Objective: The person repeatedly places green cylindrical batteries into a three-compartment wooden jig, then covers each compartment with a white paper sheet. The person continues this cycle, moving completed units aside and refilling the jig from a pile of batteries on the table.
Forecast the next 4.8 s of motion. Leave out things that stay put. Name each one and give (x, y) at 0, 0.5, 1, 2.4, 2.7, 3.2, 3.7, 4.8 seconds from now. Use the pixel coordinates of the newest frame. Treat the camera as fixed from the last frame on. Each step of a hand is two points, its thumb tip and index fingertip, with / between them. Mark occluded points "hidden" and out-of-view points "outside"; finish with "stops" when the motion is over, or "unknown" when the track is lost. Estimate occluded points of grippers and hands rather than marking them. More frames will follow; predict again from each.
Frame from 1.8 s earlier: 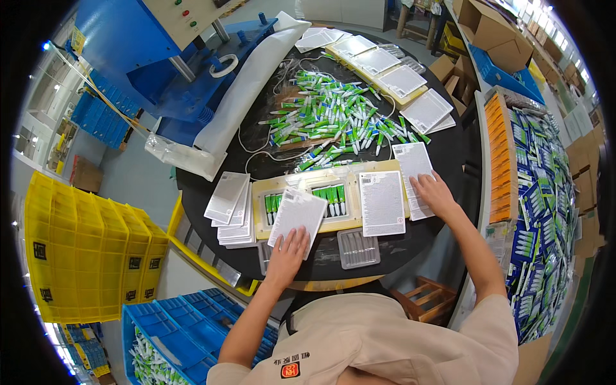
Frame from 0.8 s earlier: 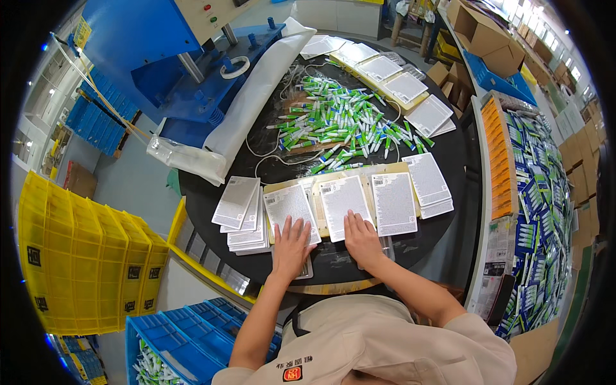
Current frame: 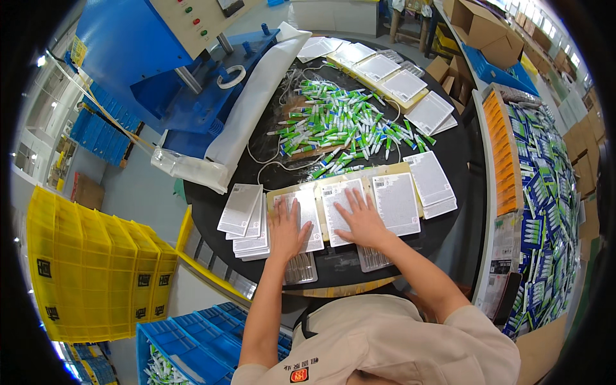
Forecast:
sealed white-backed blister pack: (404, 86) (404, 86) (404, 86) (404, 86) (404, 86) (404, 86) (369, 197) (392, 173)
sealed white-backed blister pack: (377, 66) (377, 66) (377, 66) (377, 66) (377, 66) (377, 66) (377, 66) (389, 170)
sealed white-backed blister pack: (354, 53) (354, 53) (354, 53) (354, 53) (354, 53) (354, 53) (354, 53) (390, 169)
left hand: (309, 222)/(294, 201) (311, 228)/(297, 204) (368, 249)/(367, 218) (312, 236)/(307, 221) (245, 296)/(255, 287) (259, 308)/(272, 301) (249, 277)/(261, 266) (322, 284)/(320, 276)
right hand: (336, 229)/(338, 200) (339, 250)/(330, 214) (400, 224)/(390, 202) (452, 168)/(459, 156) (463, 175)/(455, 177) (418, 262)/(415, 261) (398, 219)/(389, 200) (413, 208)/(417, 193)

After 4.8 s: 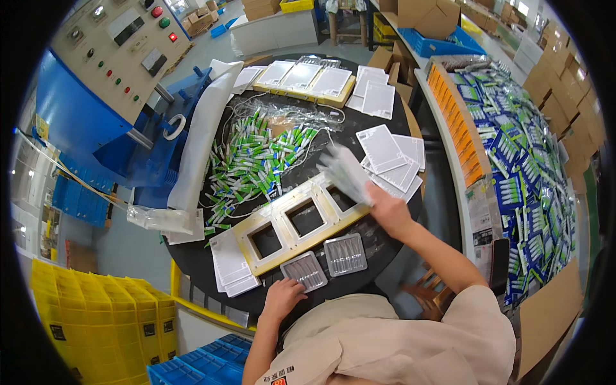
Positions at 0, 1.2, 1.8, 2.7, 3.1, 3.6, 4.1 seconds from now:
clear plastic blister tray: (345, 254) (342, 257) (339, 255) (297, 218) stops
clear plastic blister tray: hidden hidden hidden (344, 258) (349, 254) (344, 249) (344, 199)
left hand: (305, 298)/(301, 291) (264, 262)/(263, 257) (337, 286)/(341, 276) (343, 278)/(340, 276) (348, 279)/(344, 274) (344, 268)/(318, 246) (266, 229)/(257, 222)
right hand: (371, 205)/(370, 190) (348, 278)/(349, 272) (351, 271)/(353, 267) (300, 233)/(299, 227) (357, 286)/(355, 272) (360, 255)/(360, 254) (361, 214)/(358, 208)

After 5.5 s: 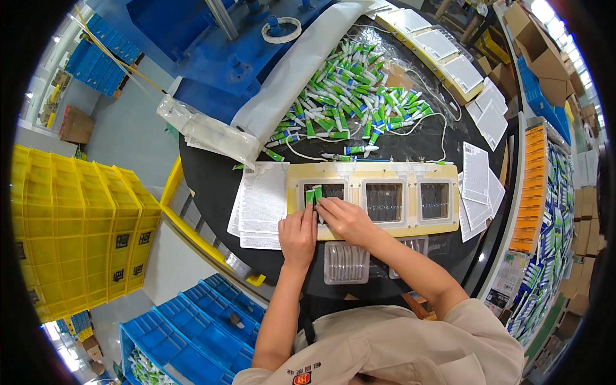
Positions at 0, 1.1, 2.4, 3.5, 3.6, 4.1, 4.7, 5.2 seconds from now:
green and white tube: hidden (340, 161) (328, 201) stops
green and white tube: hidden hidden hidden hidden (338, 113) (375, 194) stops
green and white tube: hidden hidden hidden hidden hidden (300, 121) (374, 196) (371, 194)
green and white tube: hidden hidden hidden hidden hidden hidden (400, 187) (384, 194)
left hand: (313, 216)/(309, 203) (326, 160)/(322, 159) (326, 221)/(324, 216) (305, 138)/(300, 131) (310, 121)/(299, 122) (305, 118)/(296, 123) (365, 222)/(375, 207) (364, 232)/(372, 206)
right hand: (328, 219)/(322, 205) (332, 218)/(326, 205) (349, 210)/(355, 206) (325, 137)/(328, 129) (335, 142)/(336, 134) (380, 167)/(381, 160) (398, 197)/(403, 189) (380, 216)/(383, 204)

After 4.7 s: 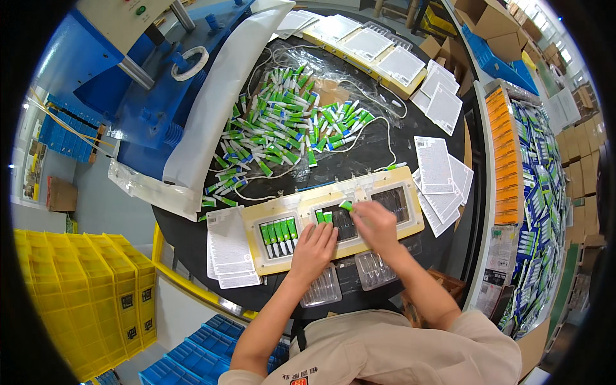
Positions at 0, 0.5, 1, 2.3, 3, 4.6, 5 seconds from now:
green and white tube: (348, 206) (338, 215) (334, 221) stops
green and white tube: hidden hidden hidden (332, 247) (345, 216) stops
green and white tube: hidden hidden hidden (342, 213) (364, 213) (350, 219) (350, 219)
green and white tube: hidden hidden hidden hidden hidden (321, 164) (342, 231)
left hand: (329, 243)/(335, 228) (333, 252)/(333, 227) (328, 237)/(322, 212) (330, 259)/(330, 249) (347, 233)/(346, 226) (317, 164)/(317, 161) (337, 234)/(334, 225)
right hand: (353, 214)/(355, 205) (343, 234)/(342, 223) (342, 200)/(341, 195) (340, 223)/(350, 217) (364, 226)/(364, 217) (383, 227)/(380, 208) (375, 220)/(378, 212)

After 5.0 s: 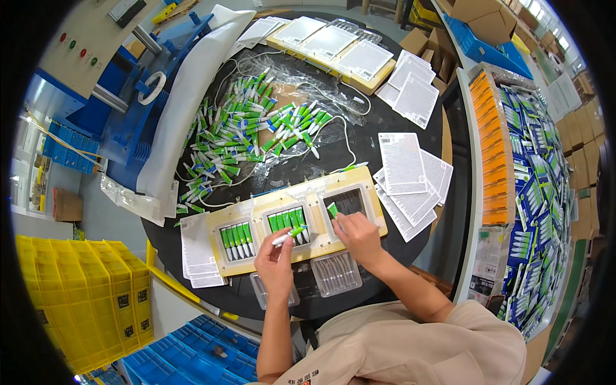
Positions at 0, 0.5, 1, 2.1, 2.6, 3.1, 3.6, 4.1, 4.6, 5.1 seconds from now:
green and white tube: (289, 236) (315, 233) (338, 208) (336, 206) (339, 210) stops
green and white tube: hidden (306, 139) (350, 208) stops
green and white tube: hidden hidden hidden hidden (274, 126) (255, 170) (312, 220) (350, 202) (346, 200) (350, 203)
green and white tube: hidden hidden hidden hidden (291, 125) (288, 142) (343, 164) (361, 202) (355, 197) (356, 197)
left hand: (289, 239)/(287, 230) (314, 241)/(310, 230) (343, 237)/(346, 220) (340, 238)/(343, 222) (285, 145)/(278, 139) (256, 171)/(255, 167) (312, 228)/(311, 217) (348, 229)/(354, 215) (346, 232)/(346, 218) (352, 237)/(339, 206)
right hand: (335, 224)/(337, 216) (312, 146)/(322, 143) (362, 226)/(356, 212) (352, 222)/(352, 214) (293, 135)/(300, 132) (283, 142)/(299, 139) (342, 159)/(344, 146) (369, 227)/(364, 215) (355, 220)/(350, 205) (351, 228)/(352, 203)

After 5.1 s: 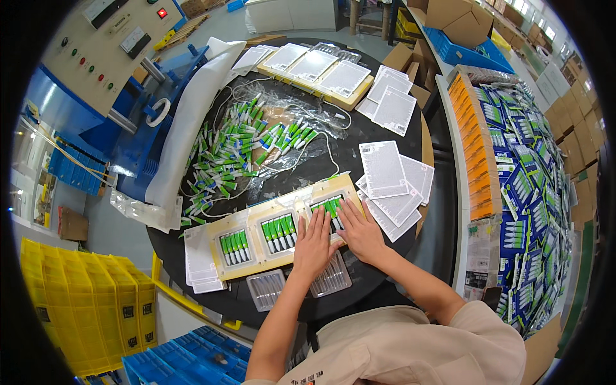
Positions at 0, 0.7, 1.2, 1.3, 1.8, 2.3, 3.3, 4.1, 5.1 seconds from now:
white printed backing card: (383, 168) (364, 175) (340, 223) (338, 221) stops
white printed backing card: (202, 254) (202, 254) (206, 256) (206, 256) (203, 252) (194, 256) (242, 250) (241, 250) (232, 252)
white printed backing card: (398, 198) (398, 198) (398, 198) (398, 198) (387, 188) (299, 220) (282, 237) (285, 240) (283, 235)
left hand: (341, 241)/(327, 213) (313, 244)/(306, 218) (221, 284)/(201, 263) (223, 287)/(202, 264) (216, 284)/(209, 269) (203, 285)/(202, 277) (257, 279)/(257, 266) (274, 280)/(254, 249) (284, 265)/(270, 235)
right hand: (339, 233)/(339, 210) (379, 206)/(373, 188) (352, 247)/(348, 230) (348, 246)/(345, 228) (402, 205)/(393, 188) (335, 243)/(323, 232) (304, 268)/(295, 252) (274, 241)/(266, 218) (381, 178)/(390, 160)

